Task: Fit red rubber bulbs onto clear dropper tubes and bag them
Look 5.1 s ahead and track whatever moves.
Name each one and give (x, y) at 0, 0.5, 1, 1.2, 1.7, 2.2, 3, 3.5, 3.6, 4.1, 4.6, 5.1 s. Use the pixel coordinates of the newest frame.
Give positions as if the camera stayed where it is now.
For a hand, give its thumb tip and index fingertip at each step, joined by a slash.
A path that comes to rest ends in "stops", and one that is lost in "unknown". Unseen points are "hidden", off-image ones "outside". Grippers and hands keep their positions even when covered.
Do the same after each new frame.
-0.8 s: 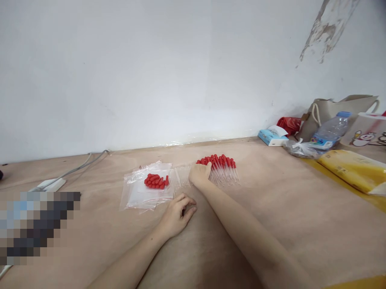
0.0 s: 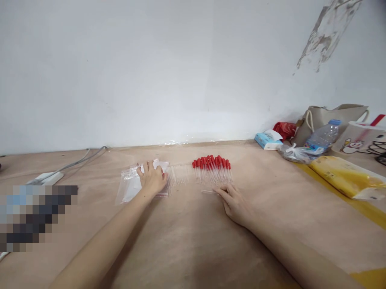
red rubber bulb: hidden hidden (184, 199) (184, 200) (185, 203) (185, 203) (187, 210) (186, 206) (188, 199) (206, 161) hidden hidden
clear dropper tube: (209, 191) (211, 192) (209, 191) (201, 194) (199, 202) (198, 203) (199, 209) (197, 206) (200, 203) (209, 169) hidden hidden
left hand: (165, 173)/(161, 173) (162, 171)/(158, 172) (185, 200)/(186, 196) (187, 203)/(189, 202) (188, 205)/(191, 202) (188, 205)/(191, 203) (192, 212)/(194, 214) (188, 207)/(193, 204) (185, 204)/(189, 194) (185, 206)/(190, 202) stops
right hand: (224, 196)/(213, 189) (223, 195)/(214, 192) (217, 195)/(213, 195) (207, 198)/(203, 198) (206, 205)/(202, 205) (206, 206)/(202, 207) (205, 207)/(203, 211) (203, 207)/(202, 211) (206, 203)/(204, 207) (209, 167)/(208, 168) (207, 168)/(206, 167) (194, 172)/(195, 174)

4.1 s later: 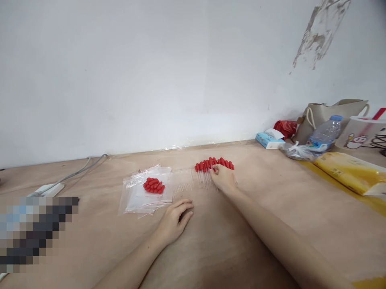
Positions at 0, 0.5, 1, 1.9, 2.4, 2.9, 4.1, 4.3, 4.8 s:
red rubber bulb: hidden hidden hidden hidden hidden hidden (161, 188) (168, 184) (191, 202)
clear dropper tube: hidden hidden hidden (210, 191) (214, 189) (215, 191) (215, 190) (215, 190) (206, 201)
left hand: (191, 212)/(196, 208) (191, 212)/(196, 209) (191, 211)/(196, 208) (160, 188)/(161, 187) (159, 186)/(160, 188) (157, 188)/(159, 190) (156, 188)/(160, 180) (167, 191)/(172, 182) (190, 207)/(194, 201)
right hand: (212, 170)/(212, 171) (211, 171)/(209, 170) (197, 176)/(198, 178) (216, 194)/(217, 197) (221, 196)/(218, 194) (221, 195)/(218, 194) (221, 196)/(217, 193) (221, 195)/(215, 189) (214, 204)/(208, 203)

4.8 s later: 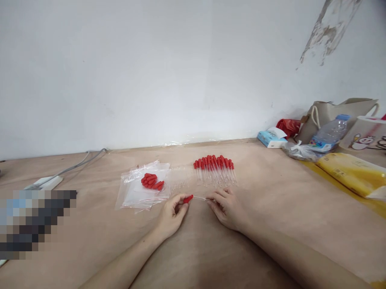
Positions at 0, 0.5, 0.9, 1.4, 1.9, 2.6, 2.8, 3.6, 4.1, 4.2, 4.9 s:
red rubber bulb: (188, 199) (187, 202) (188, 208) (190, 213) (190, 203) (218, 162) (218, 161) hidden hidden hidden hidden
clear dropper tube: (203, 198) (202, 201) (202, 208) (203, 212) (203, 205) (221, 170) (221, 170) hidden hidden hidden hidden
red rubber bulb: hidden hidden hidden hidden hidden hidden hidden (160, 185) (164, 183) (174, 192) (190, 209)
clear dropper tube: hidden hidden hidden hidden hidden hidden hidden hidden (190, 162) (199, 169) (204, 206)
left hand: (187, 204)/(192, 198) (190, 205)/(192, 201) (191, 208)/(195, 208) (194, 214)/(198, 214) (187, 206)/(189, 193) (187, 207)/(190, 206) (187, 208)/(190, 207) (162, 186)/(162, 184) (166, 187)/(168, 180) (176, 195)/(180, 191) (194, 212)/(193, 209)
right hand: (211, 202)/(206, 201) (209, 204)/(204, 204) (209, 209)/(204, 210) (208, 210)/(205, 213) (211, 205)/(206, 208) (220, 168)/(222, 172) (219, 167)/(223, 175) (185, 173)/(185, 171) (193, 169)/(191, 169) (201, 175)/(198, 176) (213, 209)/(206, 207)

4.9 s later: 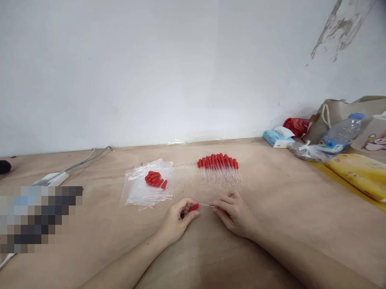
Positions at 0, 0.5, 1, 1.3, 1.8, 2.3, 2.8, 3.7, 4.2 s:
red rubber bulb: (194, 208) (194, 214) (194, 221) (192, 209) (208, 159) hidden hidden hidden hidden
clear dropper tube: (208, 206) (207, 214) (207, 219) (204, 208) (211, 168) hidden hidden hidden hidden
red rubber bulb: (164, 185) (164, 185) (164, 185) (164, 185) (164, 185) (164, 185) (165, 184) (192, 207) (192, 206)
left hand: (197, 212)/(197, 208) (197, 216)/(200, 215) (200, 223)/(201, 223) (195, 211)/(200, 208) (183, 199)/(185, 200) (175, 191)/(176, 192) (165, 186)/(165, 184) (195, 208)/(197, 200) (195, 209)/(196, 205)
right hand: (217, 209)/(210, 206) (216, 214)/(208, 213) (214, 218)/(213, 223) (213, 210)/(207, 213) (212, 167)/(212, 174) (205, 169)/(207, 174) (190, 178)/(190, 175) (217, 207)/(211, 204) (215, 211)/(208, 208)

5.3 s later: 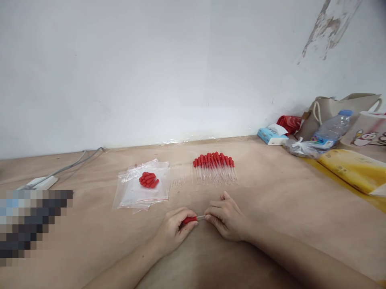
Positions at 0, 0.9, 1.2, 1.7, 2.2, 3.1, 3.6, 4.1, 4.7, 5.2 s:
red rubber bulb: (190, 220) (221, 157) (221, 158) hidden hidden hidden hidden hidden hidden hidden
clear dropper tube: (203, 217) (226, 166) (225, 167) hidden hidden hidden hidden hidden hidden hidden
red rubber bulb: hidden hidden hidden hidden (158, 181) (188, 205) (191, 215) (190, 211) (194, 162) (192, 163)
clear dropper tube: hidden hidden hidden hidden (205, 185) (203, 206) (204, 212) (203, 209) (199, 171) hidden
left hand: (196, 221)/(198, 221) (192, 215)/(195, 210) (193, 214)/(196, 209) (164, 185)/(165, 185) (157, 183)/(158, 182) (192, 208)/(196, 203) (195, 215)/(200, 217) (194, 211)/(199, 209) (189, 210)/(192, 209) (185, 205)/(188, 203)
right hand: (209, 215)/(208, 220) (223, 165)/(223, 165) (222, 165)/(222, 165) (190, 172)/(191, 175) (214, 188)/(212, 191) (212, 209)/(204, 207) (214, 210)/(206, 212) (209, 209)/(205, 211) (200, 170)/(201, 177) (193, 173)/(195, 174)

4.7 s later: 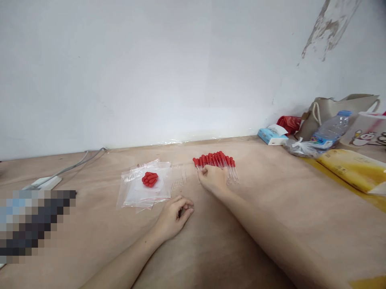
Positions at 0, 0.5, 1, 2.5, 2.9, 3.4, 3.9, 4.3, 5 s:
red rubber bulb: hidden hidden hidden hidden (147, 172) (147, 166) (184, 202) (186, 205) (189, 213)
clear dropper tube: hidden hidden hidden (215, 181) (215, 182) (215, 182) (202, 199) (201, 203) (202, 209)
left hand: (191, 209)/(194, 208) (188, 204)/(190, 201) (161, 174)/(159, 171) (158, 174)/(158, 175) (151, 168)/(152, 172) (155, 163)/(151, 159) (189, 204)/(192, 201) (190, 206)/(194, 203) (194, 214)/(197, 216)
right hand: (201, 170)/(203, 176) (194, 172)/(197, 174) (187, 174)/(188, 177) (223, 186)/(219, 184) (223, 186)/(218, 185) (224, 186)/(220, 187) (213, 201)/(211, 201) (209, 204)/(206, 206) (209, 206)/(207, 210)

